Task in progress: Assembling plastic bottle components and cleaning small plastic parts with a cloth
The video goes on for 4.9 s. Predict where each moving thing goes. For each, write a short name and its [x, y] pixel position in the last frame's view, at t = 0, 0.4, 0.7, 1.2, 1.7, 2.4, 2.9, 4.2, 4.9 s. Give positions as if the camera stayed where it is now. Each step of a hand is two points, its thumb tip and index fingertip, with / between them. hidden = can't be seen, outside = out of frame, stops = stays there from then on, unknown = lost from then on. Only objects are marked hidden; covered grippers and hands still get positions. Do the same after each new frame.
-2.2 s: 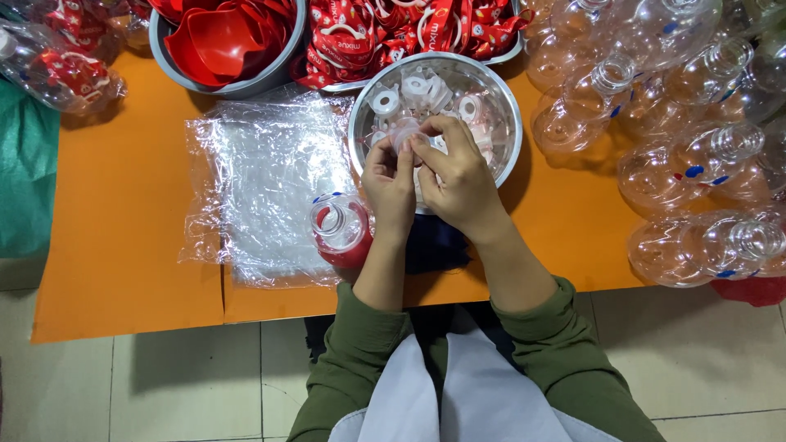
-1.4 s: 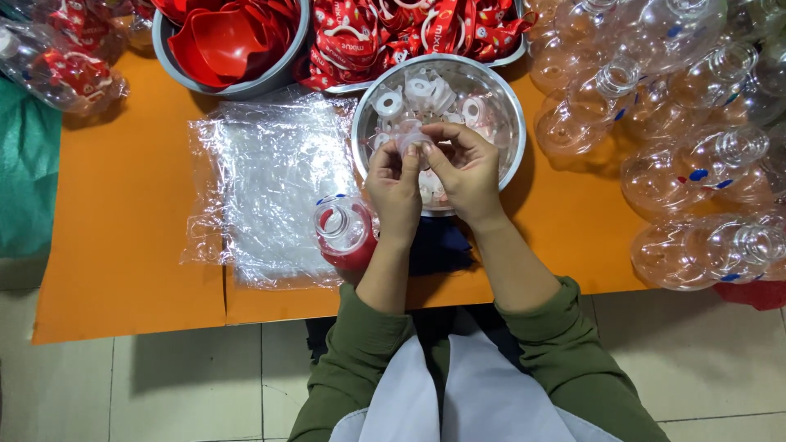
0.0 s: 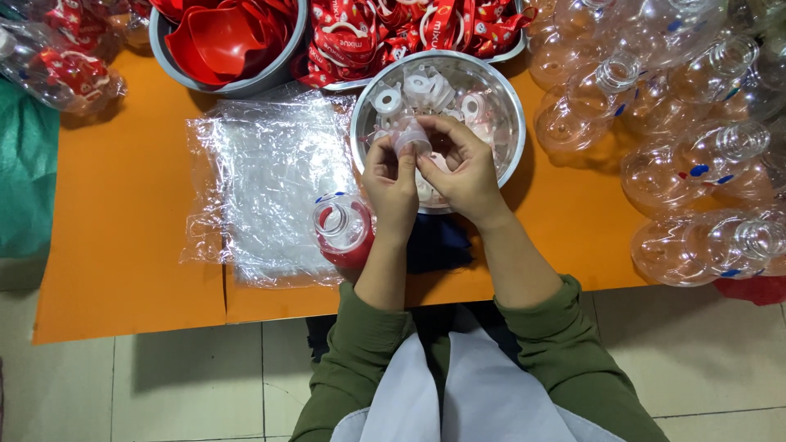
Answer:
translucent white plastic cap: [410, 139] [421, 136] [433, 137] [432, 138] [431, 135] [429, 136] [422, 135] stops
left hand: [409, 142]/[407, 147] [424, 145]/[419, 142] [431, 146]/[427, 140] [425, 148]/[429, 143] [428, 147]/[428, 138] [424, 147]/[426, 137] [418, 138]/[421, 135] [424, 143]/[421, 135] [422, 144]/[419, 135]
right hand: [413, 155]/[418, 116] [424, 148]/[429, 116] [436, 148]/[446, 110] [433, 153]/[439, 116] [432, 151]/[436, 113] [434, 149]/[440, 114] [427, 147]/[431, 114] [429, 134]/[432, 110] [429, 141]/[430, 118]

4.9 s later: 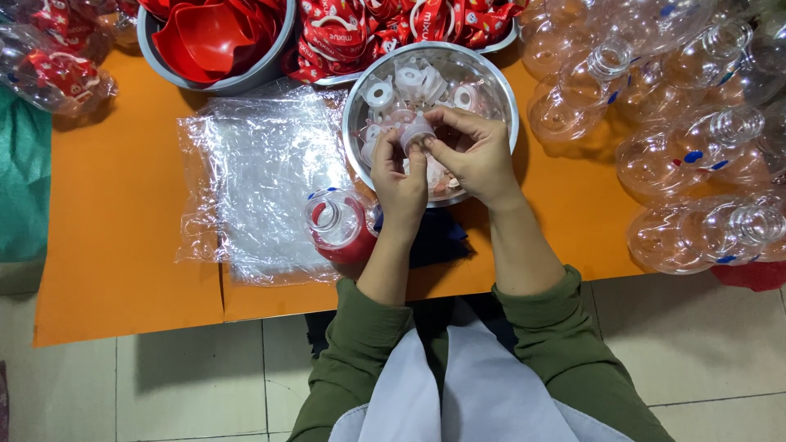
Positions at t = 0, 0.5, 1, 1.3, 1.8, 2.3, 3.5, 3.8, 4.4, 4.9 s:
translucent white plastic cap: [416, 134] [412, 125] [408, 120] [418, 125] [426, 136] [429, 154] [410, 132] [413, 129] [363, 130] [351, 135]
small beige plastic plug: [420, 142] [417, 131] [408, 123] [414, 127] [426, 136] [429, 154] [409, 139] [415, 140] hidden hidden
left hand: [416, 141]/[413, 133] [415, 140]/[409, 125] [409, 138]/[404, 119] [418, 139]/[395, 109] [405, 145]/[389, 116] [428, 158]/[397, 124] [408, 142]/[412, 144] [411, 145]/[420, 139] [348, 142]/[364, 134] [335, 149]/[355, 133]
right hand: [423, 139]/[424, 115] [423, 129]/[426, 98] [448, 112]/[439, 102] [427, 135]/[436, 91] [417, 165]/[441, 117] [427, 178]/[450, 126] [418, 146]/[425, 115] [415, 143]/[417, 132] [439, 135]/[437, 125] [389, 168]/[393, 136]

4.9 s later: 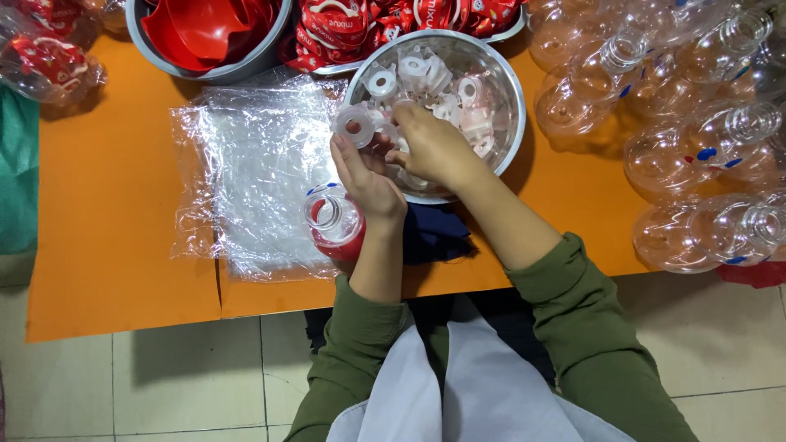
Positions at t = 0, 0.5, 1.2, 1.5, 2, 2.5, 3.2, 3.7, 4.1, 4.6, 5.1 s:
translucent white plastic cap: [354, 126] [354, 126] [355, 125] [355, 126] [356, 125] [357, 127] [358, 128] [389, 123] [401, 121] [404, 124] [408, 125]
left hand: [337, 141]/[357, 124] [338, 140]/[356, 126] [340, 139]/[353, 125] [339, 139]/[355, 127] [338, 140]/[355, 126] [342, 140]/[355, 128] [344, 142]/[355, 127] [377, 133]/[385, 126] [388, 131]/[392, 120] [385, 137]/[391, 123] [400, 144]/[403, 125]
right hand: [392, 161]/[396, 127] [434, 126]/[428, 125] [414, 144]/[393, 122] [428, 138]/[422, 110] [460, 125]/[402, 81] [406, 132]/[405, 130] [394, 139]/[396, 135] [416, 143]/[420, 130] [416, 137]/[422, 127] [423, 132]/[421, 134] [418, 131]/[418, 134]

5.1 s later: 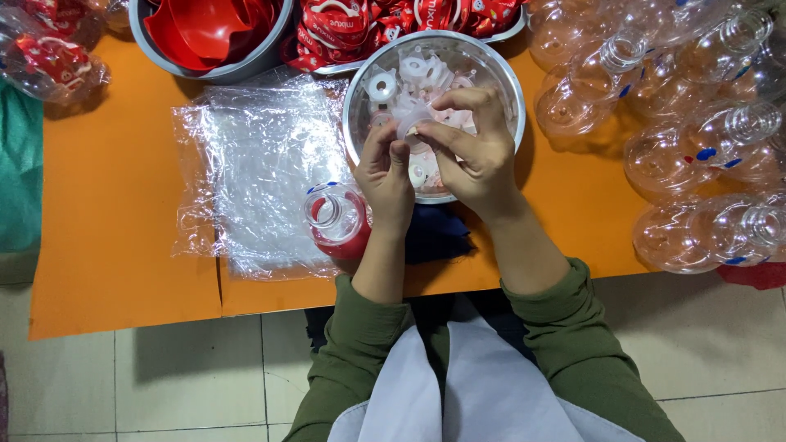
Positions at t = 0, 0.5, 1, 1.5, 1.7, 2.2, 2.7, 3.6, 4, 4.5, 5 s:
translucent white plastic cap: [409, 120] [409, 122] [405, 120] [400, 119] [400, 120] [402, 124] [402, 122] [407, 128] [418, 117] [423, 121] [423, 130]
small pale pink plastic plug: [413, 130] [411, 136] [410, 126] [400, 125] [401, 127] [405, 131] hidden hidden [422, 126] [427, 130] [427, 139]
left hand: [401, 140]/[404, 121] [391, 143]/[404, 125] [405, 129]/[406, 126] [398, 130]/[397, 126] [395, 129]/[392, 124] [399, 132]/[399, 130] [403, 128]/[400, 124] [405, 126]/[400, 128] [417, 135]/[411, 117] [426, 140]/[417, 126] [424, 144]/[414, 139]
right hand: [419, 126]/[418, 128] [422, 131]/[417, 136] [415, 126]/[413, 127] [406, 127]/[401, 125] [408, 125]/[425, 81] [410, 127]/[411, 98] [413, 126]/[411, 93] [411, 133]/[415, 100] [424, 125]/[430, 91] [428, 131]/[435, 94] [429, 138]/[435, 99]

